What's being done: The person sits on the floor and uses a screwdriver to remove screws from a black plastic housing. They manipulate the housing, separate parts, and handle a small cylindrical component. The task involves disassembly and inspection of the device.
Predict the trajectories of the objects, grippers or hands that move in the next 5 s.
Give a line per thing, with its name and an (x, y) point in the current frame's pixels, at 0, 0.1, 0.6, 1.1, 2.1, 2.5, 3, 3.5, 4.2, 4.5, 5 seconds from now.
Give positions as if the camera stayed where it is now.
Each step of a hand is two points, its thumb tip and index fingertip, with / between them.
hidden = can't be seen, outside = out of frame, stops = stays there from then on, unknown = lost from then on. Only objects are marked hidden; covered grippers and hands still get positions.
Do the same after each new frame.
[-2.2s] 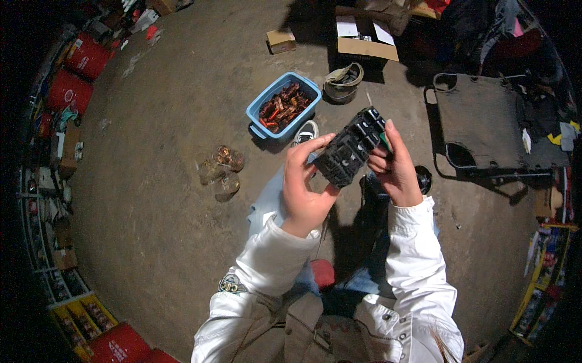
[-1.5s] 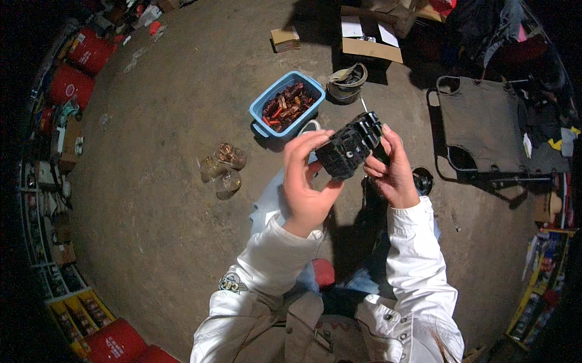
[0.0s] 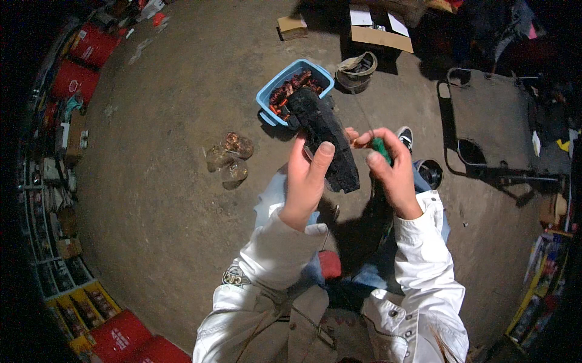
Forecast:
black plastic housing: (325, 139) (333, 140) (362, 123) (335, 122) (318, 118) (328, 125) (344, 140) (316, 120) (332, 123) (332, 123) (334, 128)
green-handled screwdriver: (376, 141) (380, 137) (381, 141) (382, 145) (378, 156) (379, 155) (395, 164) (380, 167) (366, 166) (366, 165) (361, 167)
left hand: (328, 140)/(334, 123) (333, 142)/(337, 129) (356, 155)/(328, 110) (334, 148)/(311, 118) (320, 141)/(296, 115) (328, 148)/(307, 119) (340, 158)/(329, 130) (316, 137)/(299, 123) (330, 140)/(311, 120) (331, 140)/(311, 122) (333, 144)/(316, 123)
right hand: (362, 154)/(364, 137) (361, 152)/(364, 140) (373, 135)/(364, 141) (393, 131)/(381, 131) (374, 163)/(380, 154) (375, 163)/(382, 158) (394, 169)/(401, 163) (377, 175)/(382, 164) (364, 174)/(368, 164) (365, 172)/(367, 163) (358, 173)/(361, 166)

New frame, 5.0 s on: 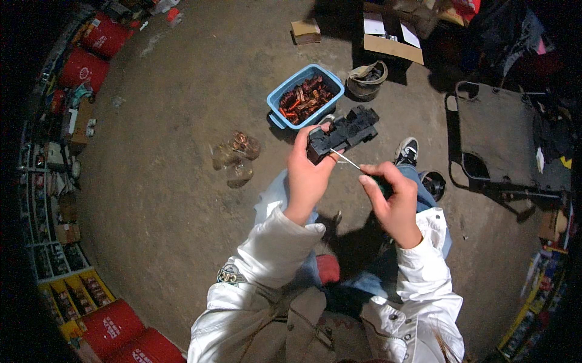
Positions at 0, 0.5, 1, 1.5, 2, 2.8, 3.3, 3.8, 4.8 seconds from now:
black plastic housing: (343, 134) (355, 154) (339, 145) (334, 141) (338, 146) (319, 173) (312, 174) (312, 161) (309, 161)
green-handled screwdriver: (366, 173) (382, 180) (381, 161) (376, 162) (371, 160) (361, 179) (359, 174) stops
left hand: (341, 149)/(326, 128) (348, 168)/(337, 146) (349, 159)/(327, 134) (358, 154)/(324, 122) (356, 159)/(323, 129) (330, 187)/(320, 151) (319, 175)/(320, 147) (289, 138)/(311, 124) (278, 136)/(306, 125)
right hand: (364, 179)/(367, 173) (378, 184)/(382, 180) (386, 162)/(380, 166) (381, 159)/(374, 162) (369, 163)/(379, 172) (361, 184)/(368, 187) (363, 172)/(365, 177) (339, 192)/(347, 177) (343, 193)/(344, 175)

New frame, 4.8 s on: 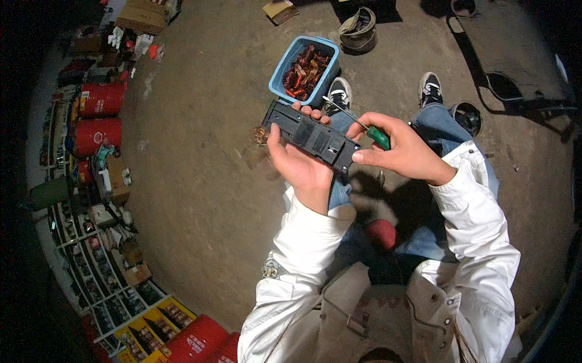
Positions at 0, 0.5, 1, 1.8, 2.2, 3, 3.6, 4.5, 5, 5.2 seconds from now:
black plastic housing: (311, 138) (310, 136) (312, 135) (316, 121) (315, 112) (327, 111) (337, 94) (329, 101) stops
green-handled screwdriver: (367, 130) (366, 129) (366, 129) (368, 123) (375, 111) (377, 111) (384, 104) (389, 106) stops
left hand: (272, 125)/(296, 103) (274, 123)/(297, 108) (276, 123)/(299, 106) (287, 115)/(308, 100) (310, 122)/(309, 102) (314, 117)/(323, 98) (352, 125)/(344, 100) (356, 126)/(362, 120) (350, 131)/(356, 140) (350, 129)/(355, 134)
right hand: (356, 160)/(354, 140) (357, 159)/(349, 136) (355, 161)/(350, 136) (349, 151)/(353, 110) (356, 140)/(358, 108) (364, 121)/(361, 116) (370, 109)/(366, 108) (366, 127)/(374, 107) stops

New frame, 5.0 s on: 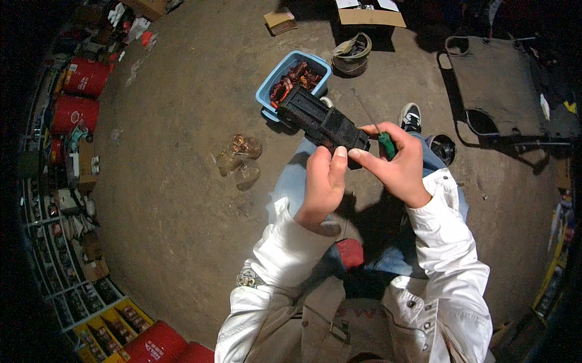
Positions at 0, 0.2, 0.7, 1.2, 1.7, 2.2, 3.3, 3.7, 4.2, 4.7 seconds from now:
black plastic housing: (324, 123) (323, 123) (306, 125) (301, 128) (303, 128) (305, 129) (277, 138) (277, 140) (272, 144) (280, 140)
green-handled screwdriver: (381, 134) (381, 132) (385, 130) (376, 135) (364, 143) (363, 143) (355, 142) (352, 140) (338, 144) (341, 137)
left hand: (338, 150)/(342, 159) (339, 148)/(342, 153) (309, 138)/(332, 112) (318, 150)/(331, 108) (318, 148)/(334, 110) (322, 152)/(337, 112) (288, 133)/(279, 122) (286, 130)/(282, 126) (285, 132)/(276, 128) (273, 131)/(286, 123)
right hand: (354, 153)/(365, 135) (355, 151)/(364, 131) (367, 143)/(369, 127) (359, 150)/(361, 136) (352, 153)/(348, 149) (355, 157)/(349, 151) (360, 154)/(360, 139) (360, 151)/(356, 139) (350, 165)/(338, 142) (353, 155)/(339, 136)

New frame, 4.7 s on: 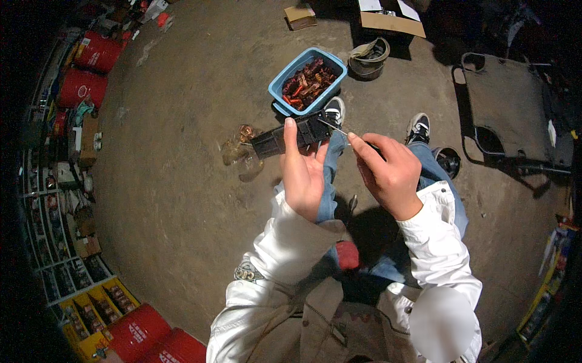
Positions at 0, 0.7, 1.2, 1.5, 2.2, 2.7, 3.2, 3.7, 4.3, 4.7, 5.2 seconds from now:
black plastic housing: (292, 134) (294, 135) (289, 136) (284, 137) (286, 139) (294, 137) (286, 138) (294, 141) (300, 150) (294, 144) (307, 136)
green-handled screwdriver: (355, 138) (355, 138) (352, 141) (346, 142) (350, 138) (356, 139) (340, 143) (350, 153) (354, 166) (347, 161) (334, 160)
left hand: (286, 124)/(300, 117) (290, 124)/(301, 116) (298, 125)/(293, 121) (298, 124)/(289, 122) (308, 133)/(291, 125) (314, 132)/(306, 127) (308, 132)/(291, 122) (313, 142)/(304, 137) (320, 155)/(312, 151) (316, 149)/(309, 144) (335, 140)/(311, 117)
right hand: (365, 157)/(354, 137) (363, 154)/(357, 136) (364, 158)/(353, 140) (355, 164)/(348, 141) (354, 151)/(350, 140) (368, 152)/(362, 141) (351, 166)/(343, 147) (355, 163)/(355, 157) (358, 173)/(356, 166) (354, 171)/(352, 162) (354, 182)/(341, 161)

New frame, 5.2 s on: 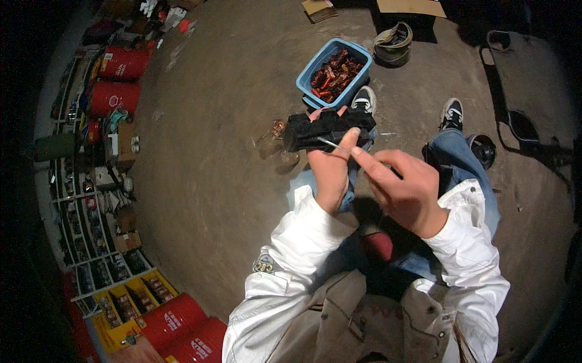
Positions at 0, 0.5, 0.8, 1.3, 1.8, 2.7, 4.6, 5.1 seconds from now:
black plastic housing: (330, 130) (341, 130) (341, 127) (339, 135) (361, 123) (368, 120) (339, 117) (354, 125)
green-handled screwdriver: (354, 153) (353, 156) (349, 146) (378, 141) (407, 124) (423, 102) (383, 128) (397, 138)
left hand: (358, 132)/(332, 110) (367, 136)/(343, 113) (367, 147)/(355, 132) (366, 140)/(353, 135) (379, 140)/(349, 111) (374, 138)/(319, 103) (345, 128)/(316, 118) (358, 141)/(331, 120)
right hand: (376, 174)/(358, 154) (371, 175)/(349, 154) (361, 169)/(340, 141) (385, 147)/(374, 130) (401, 138)/(395, 117) (413, 100)/(404, 99) (392, 142)/(380, 122) (408, 152)/(401, 136)

